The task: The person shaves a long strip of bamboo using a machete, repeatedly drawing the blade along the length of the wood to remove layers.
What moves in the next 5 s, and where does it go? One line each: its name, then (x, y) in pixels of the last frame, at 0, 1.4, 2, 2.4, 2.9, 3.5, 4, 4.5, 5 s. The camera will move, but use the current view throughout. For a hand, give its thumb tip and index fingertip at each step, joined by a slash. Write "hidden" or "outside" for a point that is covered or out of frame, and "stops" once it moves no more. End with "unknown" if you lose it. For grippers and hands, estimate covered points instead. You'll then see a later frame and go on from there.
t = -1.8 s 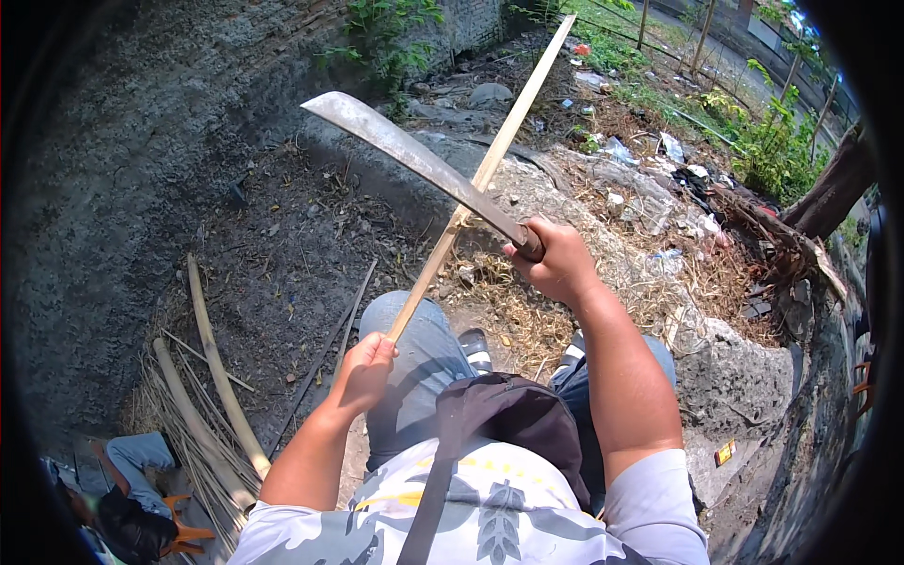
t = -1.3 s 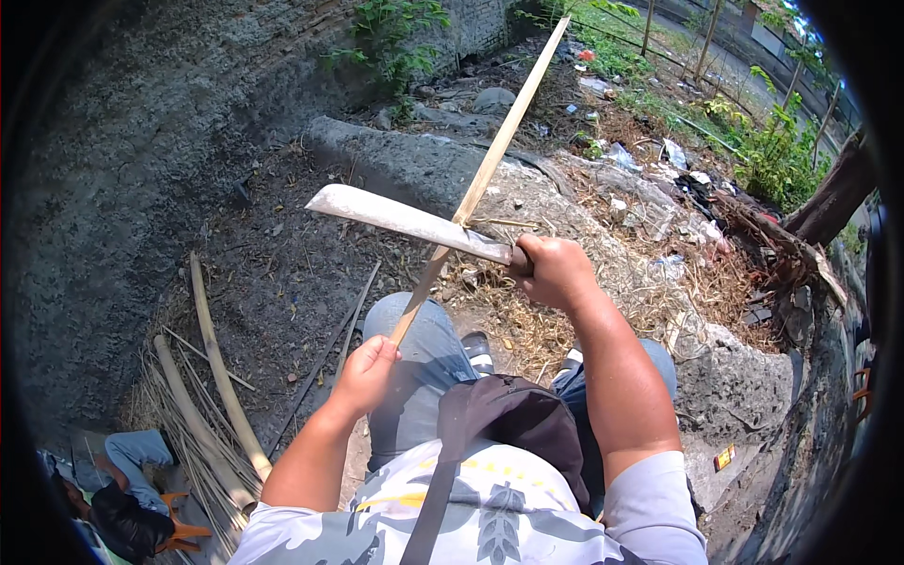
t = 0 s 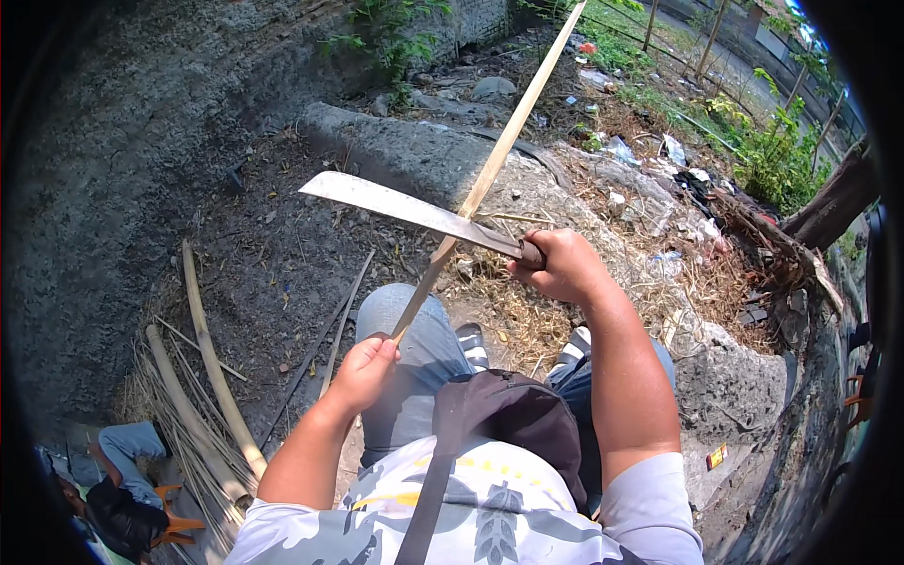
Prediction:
machete with wooden handle: (431, 218) (424, 236) (577, 129) (413, 274) (419, 281) (412, 281) (427, 269) (607, 123) (441, 222)
long flat bamboo strip: (469, 208) (450, 195) (422, 216) (460, 205) (469, 208) (432, 205) (464, 218) (468, 219) (470, 214)
left hand: (391, 342)/(398, 360) (393, 327)/(399, 344) (364, 357)/(368, 372) (393, 336)/(401, 352) (400, 335)/(396, 355) (393, 330)/(384, 345) (402, 329)/(394, 341) (399, 336)/(391, 347) (396, 330)/(388, 339)
right hand: (512, 268)/(531, 259) (513, 262)/(521, 254) (577, 216)/(585, 216) (505, 269)/(508, 263) (502, 271)/(506, 267) (503, 279)/(505, 273) (511, 276)/(510, 271) (596, 213)/(602, 214) (521, 272)/(522, 261)

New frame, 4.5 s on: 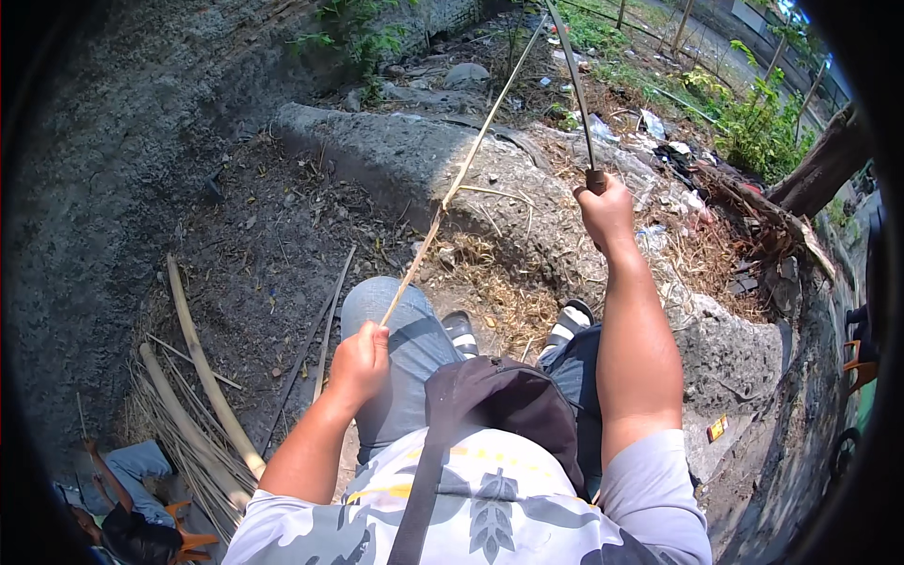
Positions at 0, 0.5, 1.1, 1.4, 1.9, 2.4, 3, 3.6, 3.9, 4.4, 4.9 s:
machete with wooden handle: (581, 99) (417, 211) (676, 123) (638, 92) (575, 80) (526, 100) (515, 103) (502, 121) (530, 118) (406, 212) (419, 198)
long flat bamboo strip: (445, 206) (446, 200) (513, 73) outside (400, 4) (400, 5) (339, 42) (275, 236) (389, 259) (418, 165) (444, 155)
left hand: (384, 329)/(378, 341) (381, 323)/(374, 333) (395, 201)/(390, 201) (458, 95)/(464, 108) (470, 102)/(498, 107) (469, 137)/(492, 122) (334, 78)/(228, 40) (166, 282)/(146, 265) (259, 353)/(249, 357) (367, 297)/(366, 306) (391, 282)/(382, 299)
right hand: (575, 190)/(582, 191) (502, 255)/(503, 244) (576, 162)/(582, 170) (553, 174)/(564, 182) (519, 195)/(526, 197) (494, 231)/(508, 221) (524, 216)/(536, 211) (545, 218)/(553, 204) (567, 198)/(581, 185) (498, 249)/(516, 234) (507, 239)/(511, 231)

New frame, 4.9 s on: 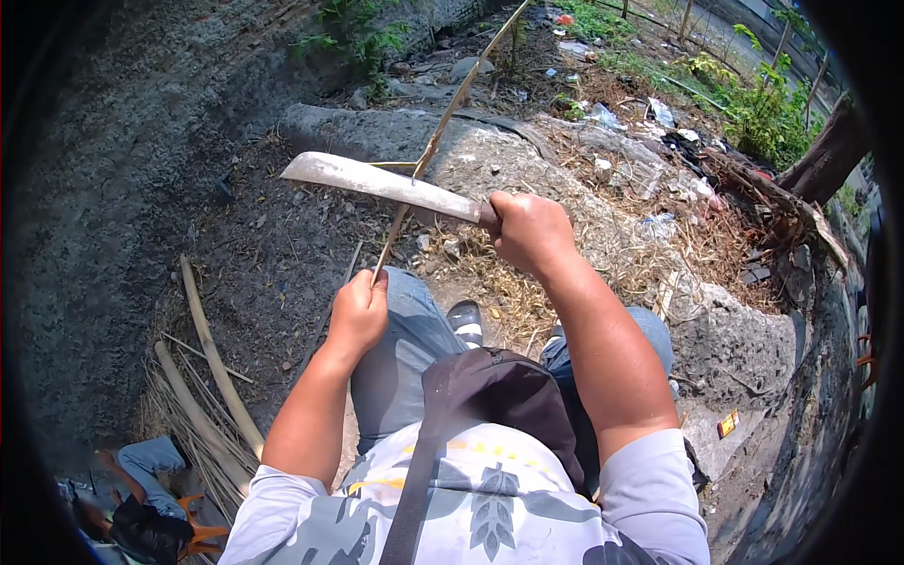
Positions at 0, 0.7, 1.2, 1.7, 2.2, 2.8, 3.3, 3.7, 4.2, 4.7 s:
machete with wooden handle: (407, 191) (414, 205) (490, 123) (453, 117) (438, 121) (483, 111) (440, 108) (473, 78) (468, 133) (423, 222)
long flat bamboo strip: (431, 148) (466, 171) (449, 164) (492, 180) (486, 176) (470, 189) (470, 196) (471, 178) (479, 120) (492, 128)
left hand: (383, 275)/(376, 291) (394, 292)/(386, 304) (382, 297)/(376, 306) (416, 300)/(406, 306) (402, 316)/(396, 309) (360, 352)/(360, 339) (365, 356)/(359, 334) (362, 353)/(344, 348) (386, 291)/(369, 312) (392, 278)/(378, 294)
right hand: (497, 228)/(500, 220) (512, 229)/(517, 221) (527, 194)/(543, 193) (478, 223)/(488, 217) (467, 238)/(469, 225) (472, 229)/(475, 216) (462, 229)/(460, 212) (467, 192)/(468, 181) (536, 206)/(550, 188) (494, 246)/(506, 215)

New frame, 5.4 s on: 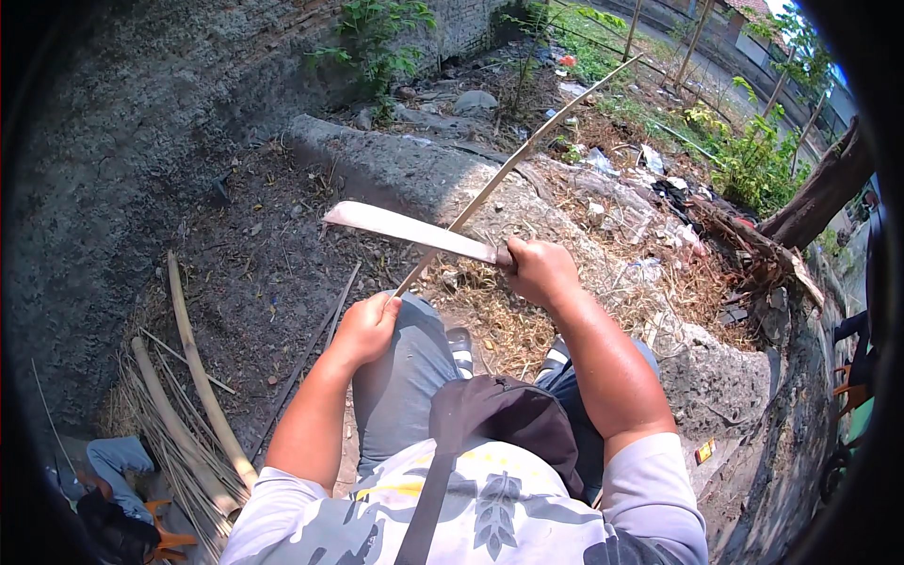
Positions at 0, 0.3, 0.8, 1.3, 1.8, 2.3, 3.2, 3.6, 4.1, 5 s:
machete with wooden handle: (431, 236) (420, 260) (414, 267) (436, 235) (473, 209) (490, 197) (470, 206) (437, 239) stops
right hand: (507, 261)/(516, 258) (502, 270)/(509, 262) (500, 274)/(506, 271) (516, 268)/(521, 259) (541, 258)/(544, 250) (558, 246)/(558, 241) (540, 255)/(543, 247) (512, 273)/(521, 263) (515, 276)/(525, 263) (522, 277)/(520, 265)

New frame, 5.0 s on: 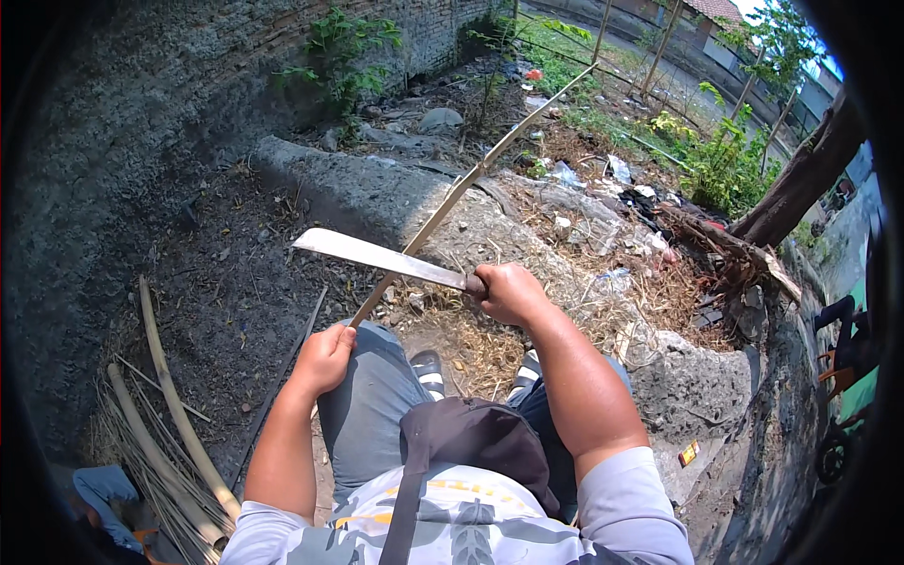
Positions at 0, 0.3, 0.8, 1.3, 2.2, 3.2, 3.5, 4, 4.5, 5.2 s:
machete with wooden handle: (400, 263) (397, 264) (397, 263) (400, 265) (398, 262) (441, 206) (415, 232) (460, 197) (392, 287) (416, 244)
long flat bamboo strip: (470, 178) (472, 176) (472, 178) (473, 177) (461, 165) (477, 166) (472, 166) (478, 167) (458, 187) (451, 175)
right hand: (486, 299)/(483, 286) (482, 300)/(482, 290) (471, 302)/(479, 291) (472, 306)/(479, 292) (462, 284)/(477, 267) (493, 263)/(514, 259) (489, 279)/(500, 268) (522, 260)/(532, 254) (477, 294)/(483, 285) (486, 285)/(495, 274)

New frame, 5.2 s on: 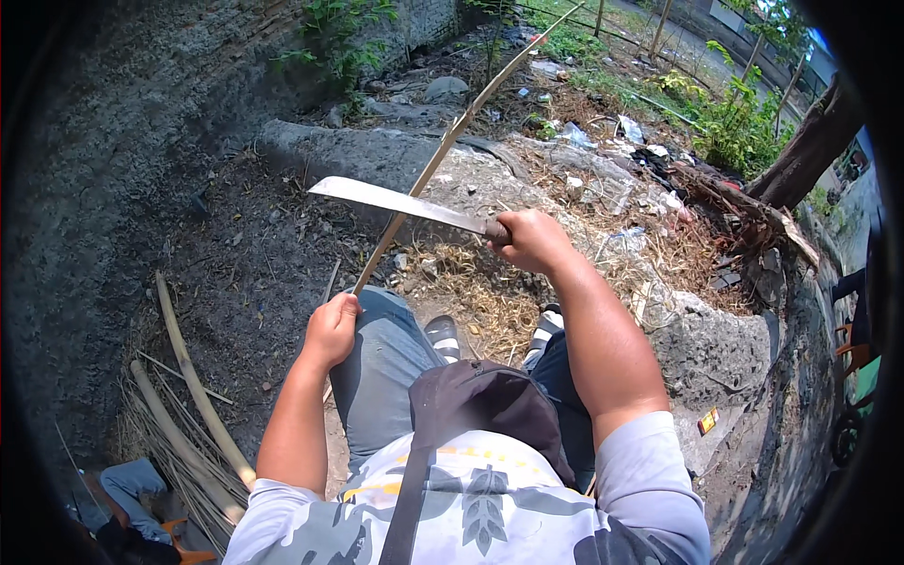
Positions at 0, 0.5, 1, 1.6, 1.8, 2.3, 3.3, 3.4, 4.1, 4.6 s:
machete with wooden handle: (421, 208) (470, 169) (420, 232) (410, 245) (456, 177) (460, 161) (517, 118) (541, 118) (677, 155) (671, 175)
long flat bamboo strip: (452, 137) (477, 140) (480, 151) (494, 159) (485, 150) (482, 136) (504, 188) (505, 189) (551, 181) (583, 216)
left hand: (354, 295)/(357, 311) (360, 298)/(360, 313) (364, 300)/(355, 316) (366, 302)/(356, 317) (363, 303)/(356, 318) (361, 301)/(354, 316) (390, 313)/(375, 308) (392, 315)/(373, 304) (304, 368)/(299, 365) (416, 368)/(422, 370)
right hand: (495, 245)/(503, 234) (522, 226)/(528, 218) (504, 242)/(507, 233) (498, 256)/(497, 244) (531, 224)/(537, 215) (510, 220)/(524, 215) (491, 204)/(499, 212) (497, 203)/(508, 210) (591, 180)/(607, 185) (602, 214)/(613, 216)

